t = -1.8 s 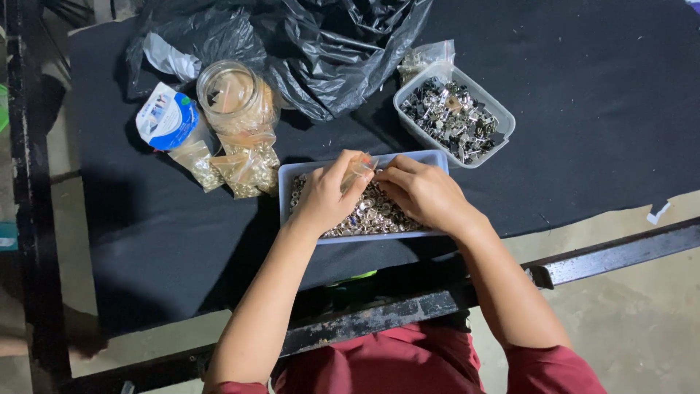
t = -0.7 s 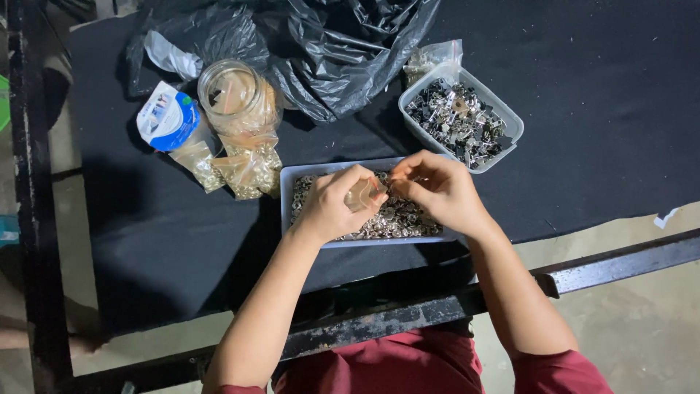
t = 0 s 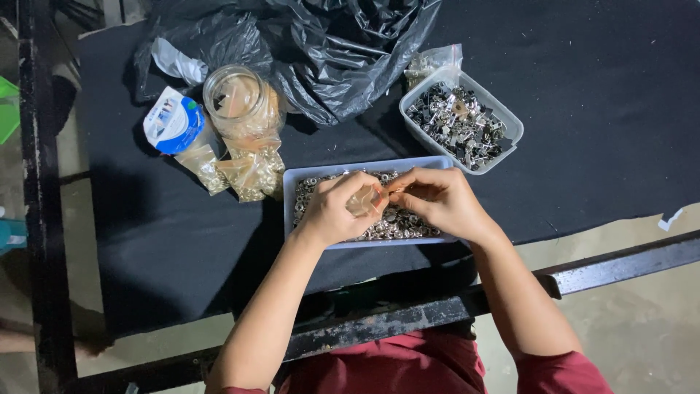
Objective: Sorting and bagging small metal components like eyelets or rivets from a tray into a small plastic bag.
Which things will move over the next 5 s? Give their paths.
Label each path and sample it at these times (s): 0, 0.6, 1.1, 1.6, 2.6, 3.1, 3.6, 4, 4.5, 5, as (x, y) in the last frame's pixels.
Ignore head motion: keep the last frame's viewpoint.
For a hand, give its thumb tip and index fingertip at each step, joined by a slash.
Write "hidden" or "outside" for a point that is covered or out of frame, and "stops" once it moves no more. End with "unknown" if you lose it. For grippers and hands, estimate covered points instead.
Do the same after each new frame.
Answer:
small clear plastic zip bag: (365, 199) (364, 197) (368, 200) (362, 199) (360, 173) (333, 190) (341, 192) (346, 190) (337, 203) (337, 212)
left hand: (385, 203)/(379, 192) (383, 203)/(382, 185) (383, 198)/(387, 188) (383, 196)/(388, 185) (369, 177)/(361, 130) (351, 195)/(350, 162) (352, 209)/(348, 167) (347, 201)/(356, 169) (359, 203)/(356, 185) (363, 212)/(362, 194)
right hand: (394, 200)/(386, 188) (386, 192)/(383, 183) (381, 194)/(380, 188) (384, 190)/(379, 189) (381, 205)/(378, 184) (380, 212)/(370, 202) (400, 217)/(392, 213) (387, 207)/(385, 205) (377, 192)/(371, 185) (367, 202)/(359, 193)

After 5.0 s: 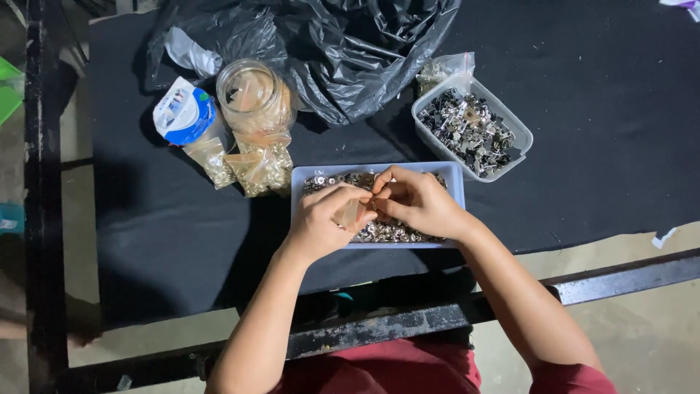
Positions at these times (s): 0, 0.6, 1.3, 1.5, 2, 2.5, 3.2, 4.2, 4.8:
small clear plastic zip bag: (349, 212) (349, 211) (361, 199) (360, 201) (337, 190) (352, 188) (346, 195) (343, 192) (349, 193)
left hand: (374, 214)/(374, 196) (372, 210)/(371, 195) (376, 216)/(376, 177) (380, 211)/(378, 177) (347, 195)/(343, 170) (364, 197)/(358, 170) (363, 199)/(356, 182) (342, 210)/(352, 174) (360, 200)/(355, 175)
right hand: (378, 204)/(371, 195) (388, 195)/(384, 185) (379, 205)/(376, 197) (382, 199)/(381, 192) (369, 229)/(364, 202) (381, 207)/(372, 194) (382, 201)/(378, 195) (383, 209)/(376, 190) (384, 206)/(377, 198)

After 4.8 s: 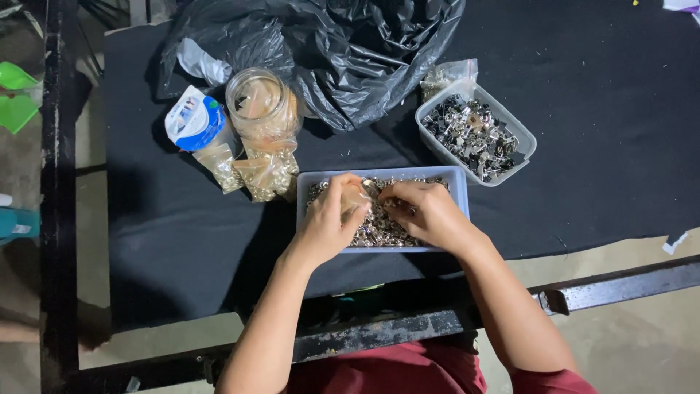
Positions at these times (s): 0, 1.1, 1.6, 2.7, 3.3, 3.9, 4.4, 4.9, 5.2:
left hand: (364, 203)/(360, 179) (356, 202)/(359, 184) (359, 185)/(367, 173) (363, 191)/(360, 190) (371, 199)/(369, 186) (367, 198)/(374, 187) (370, 196)/(373, 188) (378, 204)/(373, 188) (379, 208)/(373, 191)
right hand: (389, 210)/(381, 201) (383, 217)/(378, 210) (376, 224)/(374, 208) (392, 203)/(382, 190) (402, 198)/(385, 187) (404, 197)/(392, 194) (383, 215)/(374, 207) (393, 198)/(386, 193) (394, 200)/(386, 192)

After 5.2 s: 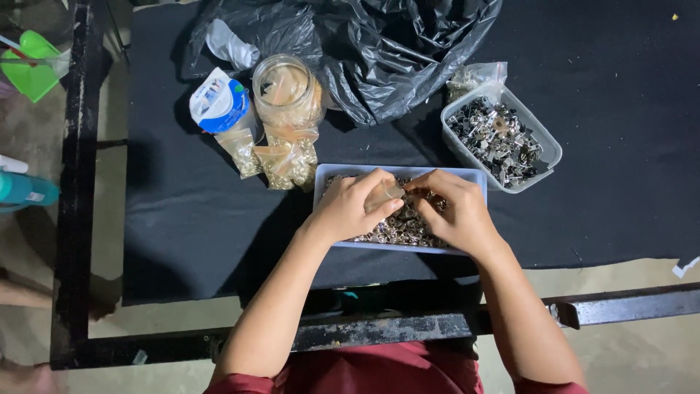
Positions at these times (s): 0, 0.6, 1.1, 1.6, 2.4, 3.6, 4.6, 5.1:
small clear plastic zip bag: (384, 194) (380, 190) (376, 183) (374, 184) (378, 187) (469, 186) (474, 176) (469, 177)
left hand: (398, 206)/(392, 188) (394, 195)/(390, 183) (391, 185)/(391, 170) (389, 187)/(391, 171) (394, 191)/(395, 172) (437, 225)/(441, 206) (459, 243)/(443, 225) (462, 234)/(450, 211)
right hand: (413, 199)/(406, 190) (407, 196)/(399, 193) (407, 203)/(417, 184) (412, 238)/(404, 204) (407, 206)/(400, 200) (456, 188)/(455, 184) (463, 182)/(456, 175) (458, 184)/(452, 174)

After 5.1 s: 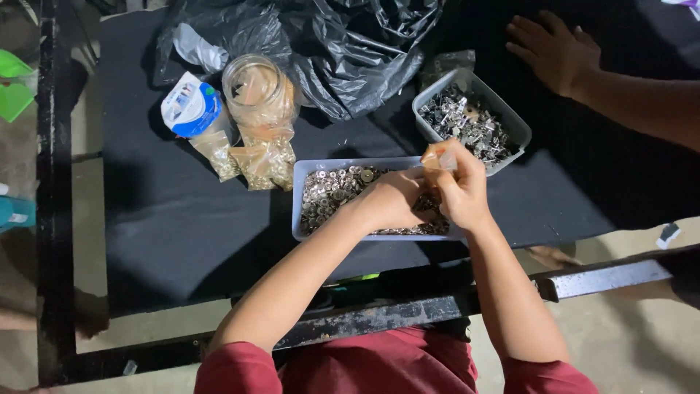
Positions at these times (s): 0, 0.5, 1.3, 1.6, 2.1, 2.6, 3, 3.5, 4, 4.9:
small clear plastic zip bag: (441, 161) (437, 163) (435, 161) (440, 159) (448, 156) (445, 157) (440, 159) (439, 160) (439, 160) (428, 169)
left hand: (439, 217)/(428, 196) (436, 215)/(428, 196) (432, 198)/(422, 197) (429, 203)/(419, 206) (436, 208)/(422, 202) (393, 197)/(395, 200) (381, 201)/(387, 201) (422, 225)/(416, 215) (408, 213)/(406, 214) (390, 207)/(388, 189)
right hand: (431, 168)/(425, 159) (428, 169)/(422, 161) (425, 169)/(420, 160) (431, 165)/(424, 158) (439, 157)/(430, 151) (432, 161)/(425, 153) (428, 164)/(422, 156) (429, 163)/(422, 154) (429, 162)/(423, 156) (406, 170)/(410, 163)

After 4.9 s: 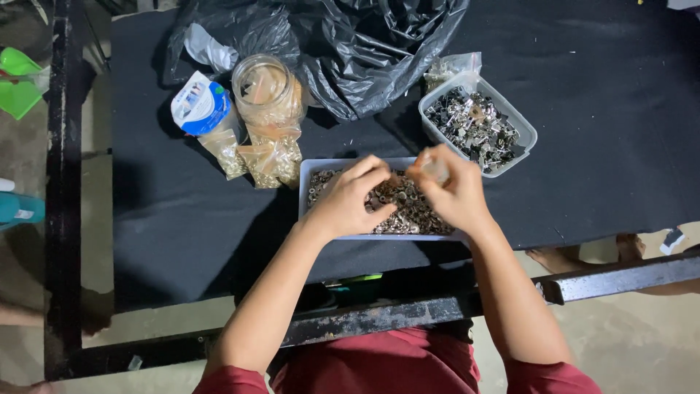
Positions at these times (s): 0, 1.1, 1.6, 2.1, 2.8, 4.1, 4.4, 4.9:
small clear plastic zip bag: (433, 169) (456, 159) (447, 162) (445, 161) (446, 162) (435, 167) (416, 184) (410, 193)
left hand: (395, 206)/(393, 188) (414, 206)/(413, 204) (393, 193)/(397, 193) (393, 195)/(395, 198) (394, 193)/(398, 196) (397, 198)/(395, 194) (384, 190)/(392, 186) (389, 193)/(389, 193)
right hand: (411, 170)/(415, 162) (433, 152)/(433, 160) (422, 159)/(423, 169) (420, 159)/(423, 167) (423, 160)/(423, 167) (420, 166)/(414, 160) (399, 195)/(401, 182) (399, 191)/(405, 198)

